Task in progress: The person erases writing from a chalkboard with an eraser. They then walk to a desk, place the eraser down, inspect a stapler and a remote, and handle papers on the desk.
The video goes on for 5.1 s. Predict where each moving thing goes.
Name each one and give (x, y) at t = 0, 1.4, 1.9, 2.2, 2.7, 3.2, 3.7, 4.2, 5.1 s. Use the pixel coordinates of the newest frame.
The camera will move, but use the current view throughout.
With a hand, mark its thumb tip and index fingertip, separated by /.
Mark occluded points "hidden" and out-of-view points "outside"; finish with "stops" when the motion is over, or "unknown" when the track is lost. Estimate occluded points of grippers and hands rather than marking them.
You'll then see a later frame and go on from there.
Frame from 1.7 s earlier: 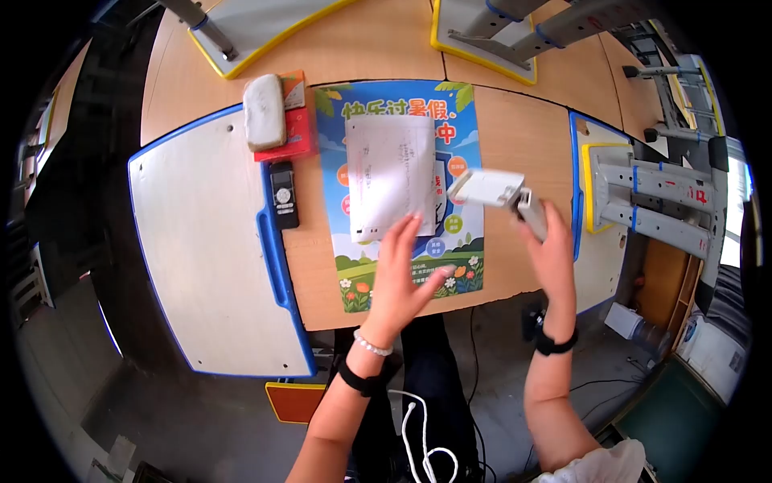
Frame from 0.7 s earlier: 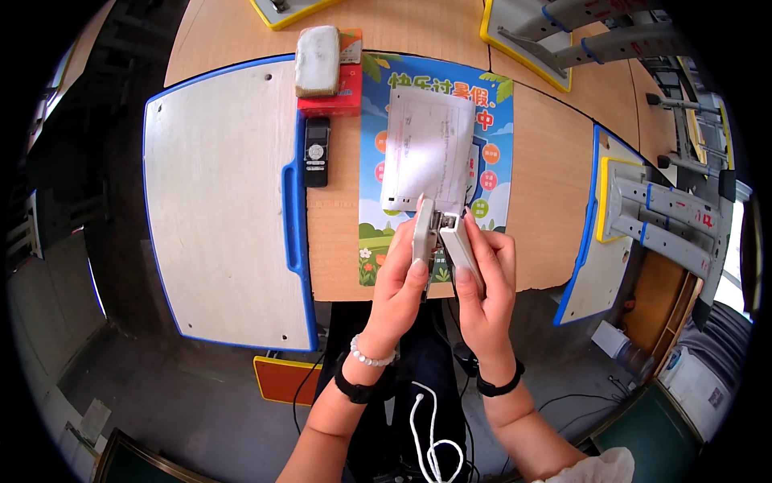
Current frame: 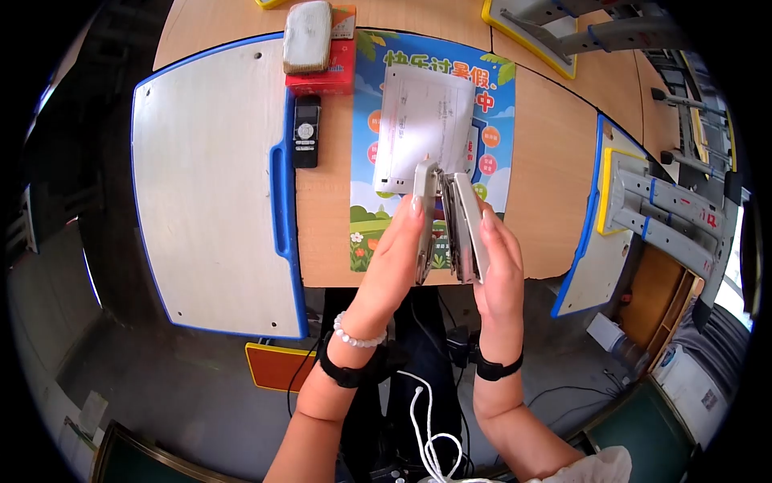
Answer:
white stapler: (449, 225) (457, 228) (456, 233) (460, 233) (453, 224) (445, 216) (443, 208) (427, 212) (451, 261)
left hand: (415, 203)/(436, 188) (443, 209)/(448, 192) (446, 210)/(443, 186) (453, 210)/(438, 181) (453, 210)/(431, 172) (447, 209)/(424, 167) (448, 204)/(423, 162) (424, 205)/(412, 180) (460, 283)/(389, 199)
right hand: (486, 215)/(461, 184) (501, 219)/(480, 190) (499, 233)/(493, 192) (504, 237)/(500, 193) (489, 230)/(485, 188) (477, 223)/(477, 182) (462, 220)/(469, 179) (449, 234)/(459, 191) (512, 277)/(506, 222)

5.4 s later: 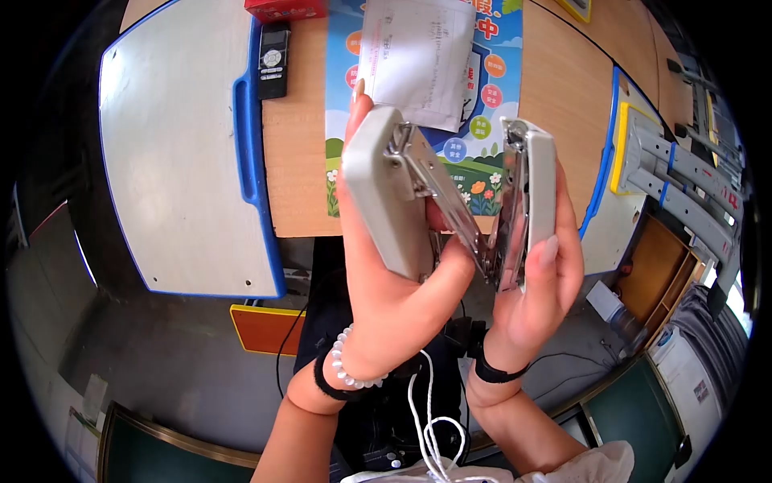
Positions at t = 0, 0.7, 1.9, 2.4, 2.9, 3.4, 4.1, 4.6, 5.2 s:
white stapler: (452, 199) (466, 182) (359, 91) (312, 50) (307, 53) (302, 47) (308, 52) stops
left hand: (469, 235)/(345, 113) (468, 224)/(403, 107) (366, 114)/(340, 70) (324, 123)/(308, 86) (338, 147)/(327, 110) (339, 141)/(322, 101) (331, 136)/(310, 96) (334, 138)/(341, 102) (340, 126)/(336, 93)
right hand: (545, 239)/(530, 153) (528, 230)/(506, 148) (358, 105)/(371, 51) (309, 63)/(328, 19) (303, 73)/(315, 29) (293, 71)/(304, 24) (313, 79)/(343, 28) (408, 170)/(459, 147) unknown

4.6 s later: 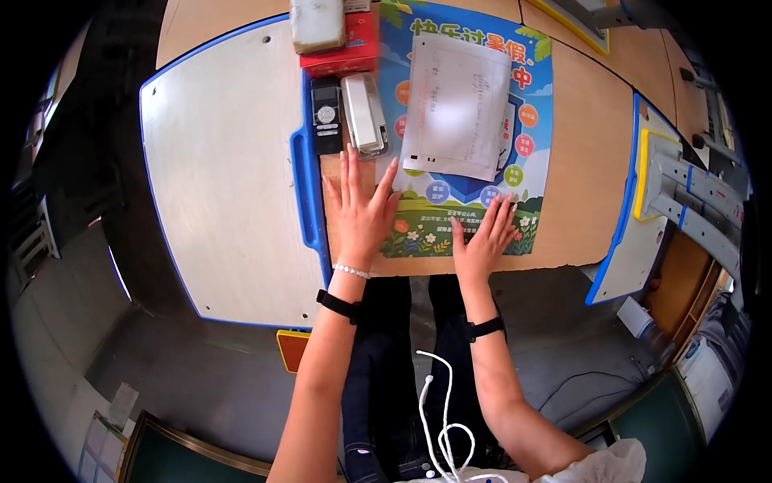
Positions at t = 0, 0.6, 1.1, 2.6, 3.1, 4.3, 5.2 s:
white paper sheets with handwriting: (457, 106) (457, 106) (457, 106) (457, 106) (457, 106) (451, 90) (425, 64)
left hand: (388, 191)/(394, 160) (393, 180)/(389, 151) (388, 180)/(385, 153) (421, 252)/(398, 217) (407, 230)/(377, 206) stops

